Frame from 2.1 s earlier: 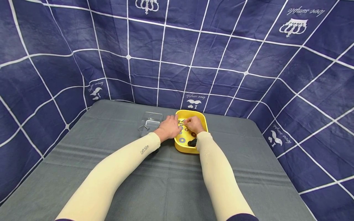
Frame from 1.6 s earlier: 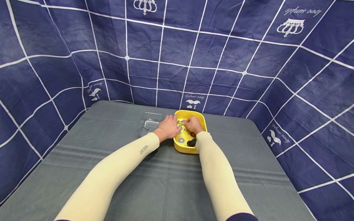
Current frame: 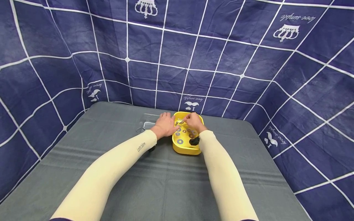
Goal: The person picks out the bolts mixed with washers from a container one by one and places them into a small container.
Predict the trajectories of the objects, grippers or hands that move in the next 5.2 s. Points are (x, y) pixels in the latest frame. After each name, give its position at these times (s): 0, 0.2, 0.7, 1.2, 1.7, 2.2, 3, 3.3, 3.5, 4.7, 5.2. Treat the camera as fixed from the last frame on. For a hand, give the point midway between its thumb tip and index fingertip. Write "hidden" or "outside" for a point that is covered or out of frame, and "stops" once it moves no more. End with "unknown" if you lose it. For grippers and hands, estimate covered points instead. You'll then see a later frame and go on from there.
small silver bolt: (182, 120) (180, 117) (174, 113) (167, 112) (161, 111) (154, 112) (151, 114) (150, 115) (150, 116) hidden hidden
left hand: (174, 122) (172, 120) (167, 118) (159, 116) (151, 116) (143, 117) (139, 120) stops
right hand: (182, 121) (180, 119) (175, 115) (169, 113) (161, 113) (155, 113) (152, 114) (151, 115) (151, 116) (157, 117) (162, 116)

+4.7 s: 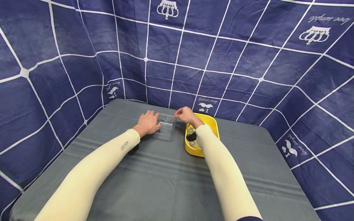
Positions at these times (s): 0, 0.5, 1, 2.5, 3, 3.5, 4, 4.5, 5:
left hand: (156, 119) (156, 119) (165, 117) (184, 120) (189, 121) (190, 124) stops
right hand: (172, 117) (176, 116) (180, 116) (195, 119) (197, 121) stops

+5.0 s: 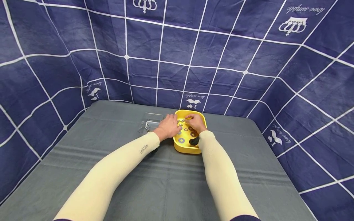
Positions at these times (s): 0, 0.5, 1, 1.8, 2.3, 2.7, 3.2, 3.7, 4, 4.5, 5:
small silver bolt: (183, 121) (183, 121) (183, 121) (183, 121) (183, 121) (183, 121) (182, 119) (182, 115) (179, 113) (172, 111) (166, 111)
left hand: (176, 122) (176, 122) (176, 123) (175, 122) (175, 123) (175, 123) (175, 122) (173, 119) (170, 118) (163, 117) (156, 116)
right hand: (183, 120) (183, 121) (182, 121) (183, 123) (183, 124) (182, 124) (182, 120) (181, 116) (177, 114) (171, 112) (165, 112)

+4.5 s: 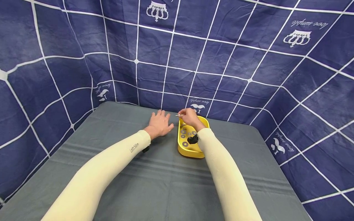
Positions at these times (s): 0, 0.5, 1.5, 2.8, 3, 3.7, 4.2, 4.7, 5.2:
small silver bolt: (178, 115) (172, 114) (162, 114) (155, 119) (155, 127) hidden hidden hidden hidden
left hand: (169, 120) (162, 119) (152, 119) (148, 122) (148, 122) (149, 121) (154, 120) (163, 120) (170, 120)
right hand: (177, 115) (171, 115) (160, 115) (153, 119) (153, 119) (155, 118) (159, 117) (164, 117) (171, 117)

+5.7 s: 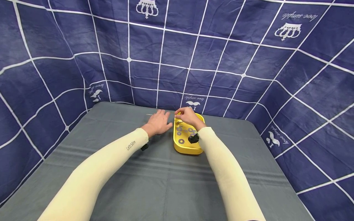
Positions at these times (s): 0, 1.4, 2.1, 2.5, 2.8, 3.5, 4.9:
left hand: (168, 119) (177, 123) stops
right hand: (173, 115) (186, 119) (182, 121) (181, 122) (180, 124) (180, 127) (181, 127)

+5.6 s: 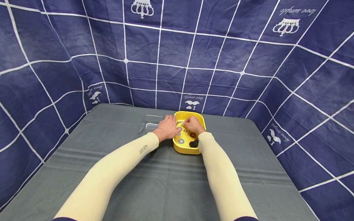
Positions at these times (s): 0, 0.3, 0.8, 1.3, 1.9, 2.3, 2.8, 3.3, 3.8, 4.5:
small silver bolt: (182, 125) (182, 122) (181, 118) (177, 116) (172, 115) (166, 114) (160, 114) (153, 114) (149, 116) (146, 116)
left hand: (175, 124) (175, 123) (173, 123) (168, 121) (160, 118) (153, 119) (147, 119) (142, 120) stops
right hand: (182, 126) (182, 123) (180, 119) (177, 117) (171, 115) (166, 115) (160, 115) (153, 115) (148, 116) (146, 116)

